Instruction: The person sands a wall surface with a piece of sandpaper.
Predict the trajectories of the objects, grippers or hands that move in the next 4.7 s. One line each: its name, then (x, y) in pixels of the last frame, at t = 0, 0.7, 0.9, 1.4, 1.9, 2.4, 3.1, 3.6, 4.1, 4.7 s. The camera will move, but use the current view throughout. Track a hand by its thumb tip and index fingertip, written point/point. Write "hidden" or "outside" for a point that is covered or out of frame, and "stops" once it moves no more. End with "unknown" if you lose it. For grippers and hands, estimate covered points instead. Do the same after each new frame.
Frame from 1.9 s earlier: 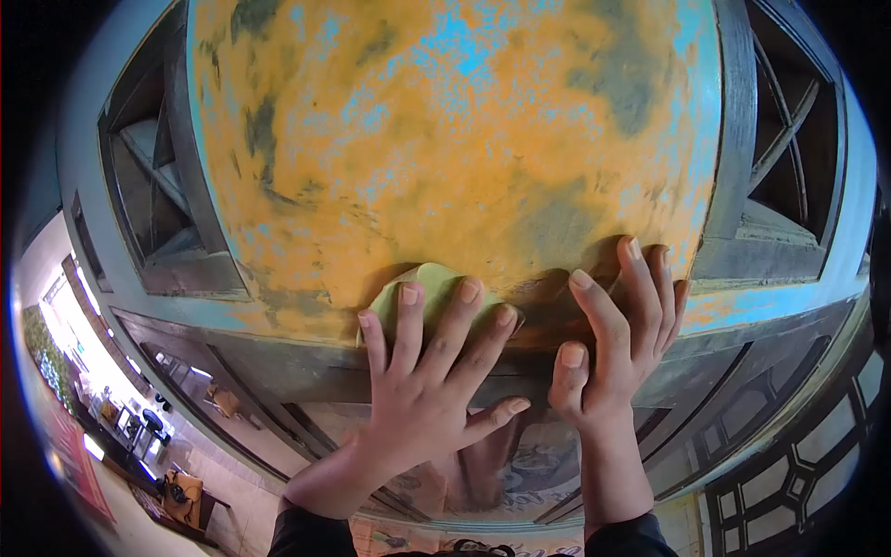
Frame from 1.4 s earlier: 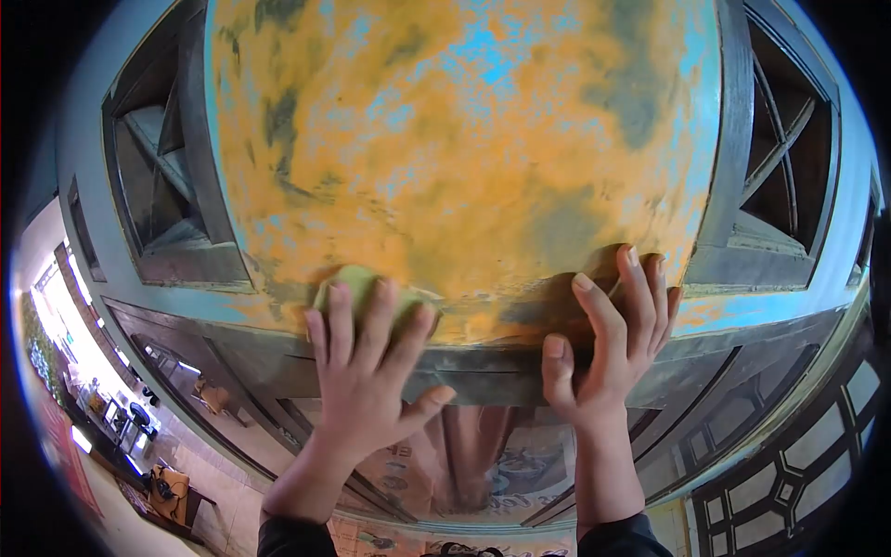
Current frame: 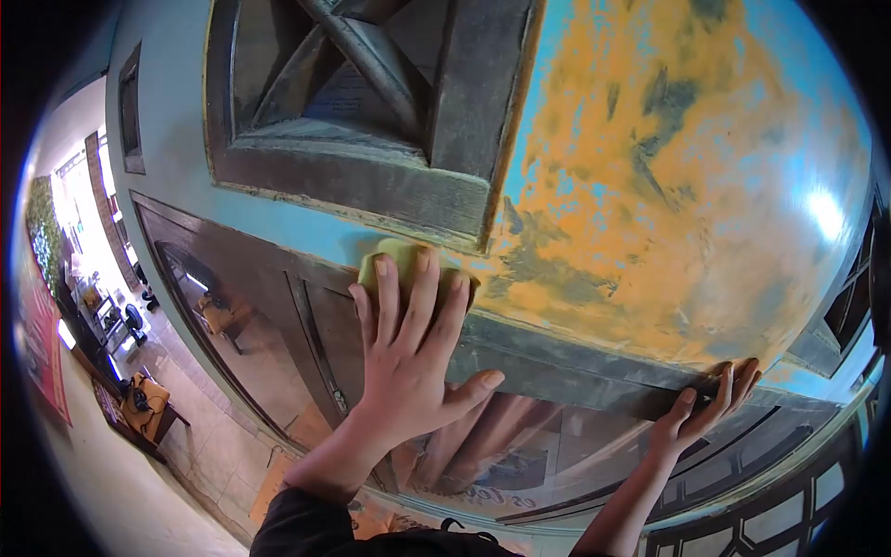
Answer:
yellow-green sandpaper sheet: (414, 276) (335, 239) (387, 275) (369, 269) (372, 253) (385, 258) (378, 232) (398, 256) (417, 280) (412, 259)
left hand: (484, 352)/(431, 261) (420, 320)/(361, 228) (447, 350)/(406, 259) (438, 346)/(396, 263) (452, 342)/(410, 253) (471, 350)/(416, 252) (465, 331)/(415, 230) unknown
right hand: (696, 390)/(734, 360) (687, 383)/(725, 356) (592, 362)/(626, 318) unknown

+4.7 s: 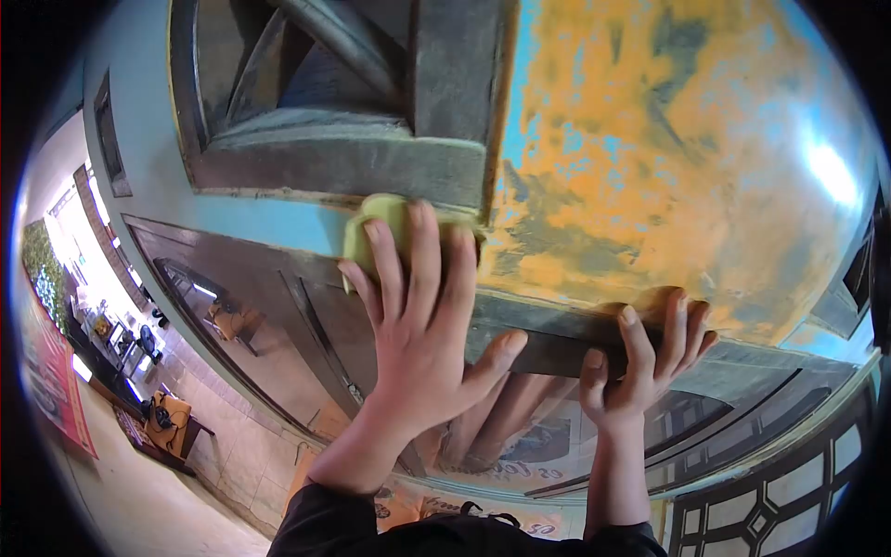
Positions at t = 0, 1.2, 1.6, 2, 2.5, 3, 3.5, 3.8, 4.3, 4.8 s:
yellow-green sandpaper sheet: (408, 242) (703, 253) (803, 164) (758, 159) (636, 189) (625, 173) (608, 97) (603, 47) (575, 127) (681, 45)
left hand: (518, 333)/(451, 232) (583, 319)/(586, 278) (566, 334)/(563, 268) (519, 338)/(524, 299) (508, 350)/(510, 302) (484, 368)/(499, 316) (477, 373)/(496, 326) (477, 370)/(497, 325) (474, 370)/(493, 329) (481, 371)/(499, 328)
right hand: (597, 347)/(615, 310) (614, 332)/(640, 253) (685, 223)/(765, 123) (630, 253)/(673, 145) (533, 324)/(555, 211) (515, 276)/(557, 167) (493, 241)/(535, 120) (529, 209)/(551, 70) (508, 306)/(519, 175) (564, 185)/(583, 46)

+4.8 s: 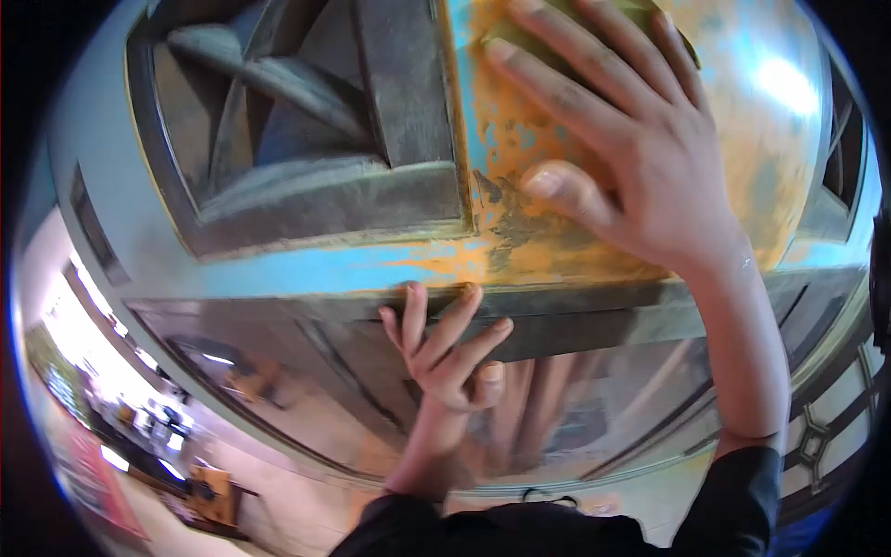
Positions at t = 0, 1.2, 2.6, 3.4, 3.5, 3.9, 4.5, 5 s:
yellow-green sandpaper sheet: (596, 31) (691, 161) (718, 252) (766, 254) (716, 265) (771, 255) (762, 265) (751, 272)
left hand: (499, 363)/(505, 321) (532, 358)/(528, 313) (597, 319)/(578, 270) (590, 321)/(581, 276) (589, 320)/(583, 275) (596, 326)/(570, 274) (591, 328)/(574, 281) (593, 327)/(575, 281)
right hand: (524, 182)/(513, 56) (615, 247)/(631, 163) (658, 315)/(680, 255) (698, 301)/(717, 245) (656, 328)/(674, 269) (718, 291)/(741, 244) (701, 303)/(724, 259) (694, 314)/(722, 268)

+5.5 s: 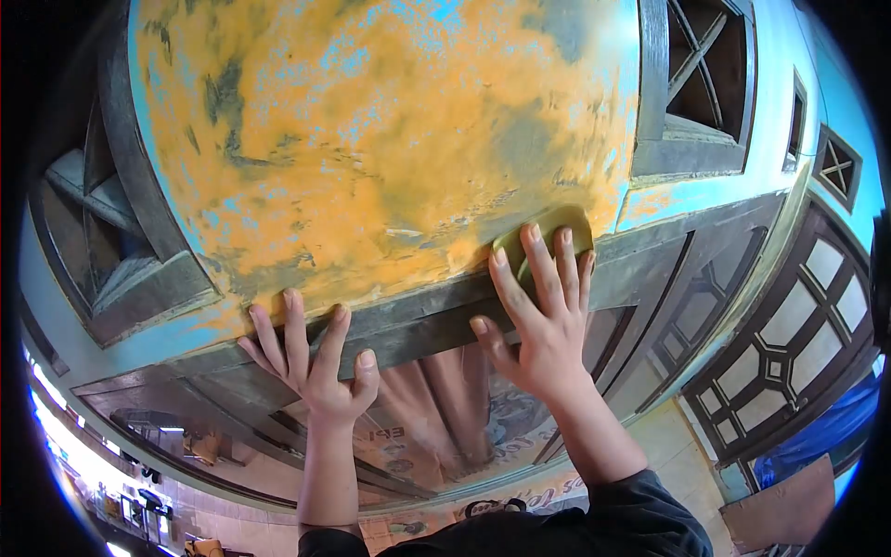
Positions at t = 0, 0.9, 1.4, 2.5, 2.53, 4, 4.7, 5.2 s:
yellow-green sandpaper sheet: (546, 242) (557, 234) (542, 221) (491, 147) (478, 182) (438, 226) (440, 103) (465, 48)
left hand: (363, 348)/(341, 307) (369, 355)/(355, 311) (368, 353)/(351, 309) (301, 174)/(269, 80) (299, 177)/(269, 83) (286, 244)/(269, 155) (293, 181)/(291, 68) unknown
right hand: (479, 317)/(489, 257) (482, 307)/(504, 244) (471, 301)/(485, 235) (440, 273)/(420, 185) (440, 286)/(418, 203) (432, 332)/(391, 264) (403, 272)/(370, 158) (416, 223)/(393, 92)

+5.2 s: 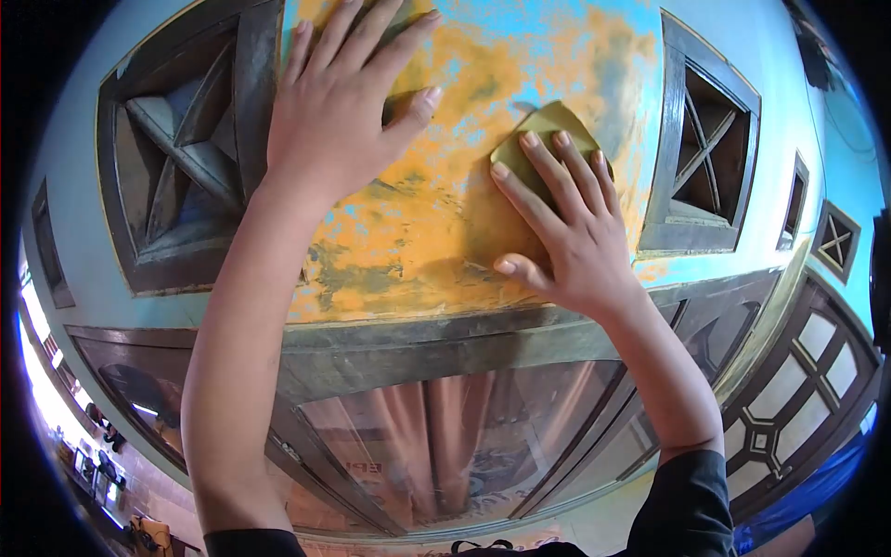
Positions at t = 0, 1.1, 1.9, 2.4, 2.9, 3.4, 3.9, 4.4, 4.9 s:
yellow-green sandpaper sheet: (550, 150) (523, 165) (515, 228) (551, 178) (589, 152) (510, 217) (569, 124) (578, 159) (585, 191)
right hand: (495, 259)/(500, 168) (491, 276)/(475, 182) (484, 287)/(476, 192) (516, 216)/(525, 123) (525, 216)/(552, 111) (467, 299)/(456, 194) (512, 176)/(526, 77) (487, 190)/(491, 95) (499, 316)/(490, 230)

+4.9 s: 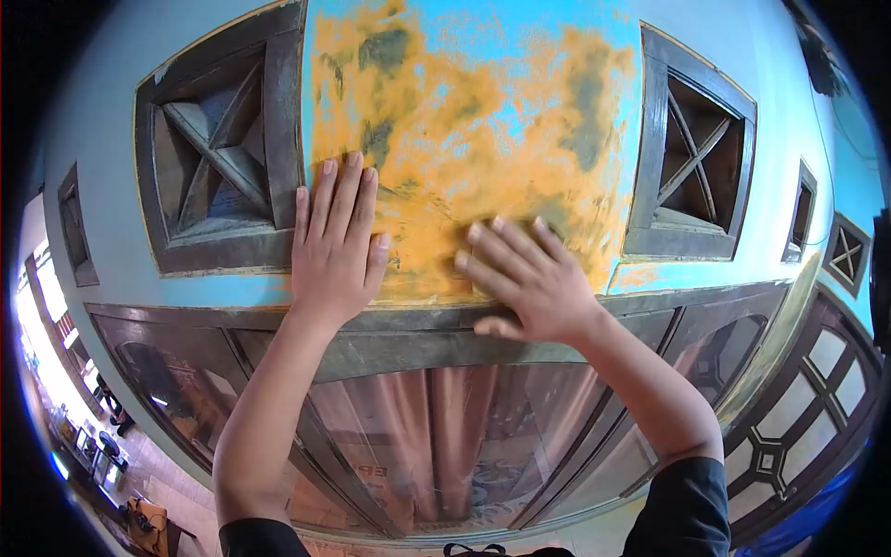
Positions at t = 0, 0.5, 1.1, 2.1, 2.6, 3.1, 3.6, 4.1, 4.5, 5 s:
yellow-green sandpaper sheet: (558, 195) (566, 221) (589, 98) (477, 227) (483, 198) (516, 173) (438, 41) (495, 99) (507, 123) (495, 70)
left hand: (381, 232)/(366, 170) (404, 266)/(402, 201) (408, 137)/(420, 79) (390, 183)/(387, 118) (398, 211)/(400, 143) (557, 312)/(581, 230) (505, 116)/(496, 35) (534, 196)/(541, 114) (536, 224)/(554, 150) (522, 145)/(539, 79)
right hand: (482, 306)/(474, 229) (530, 259)/(530, 189) (532, 113)/(559, 42) (447, 283)/(427, 210) (470, 231)/(446, 190) (529, 233)/(516, 216) (564, 239)/(560, 204) (563, 231)/(566, 187) (563, 219)/(571, 167) (573, 211)/(592, 157)

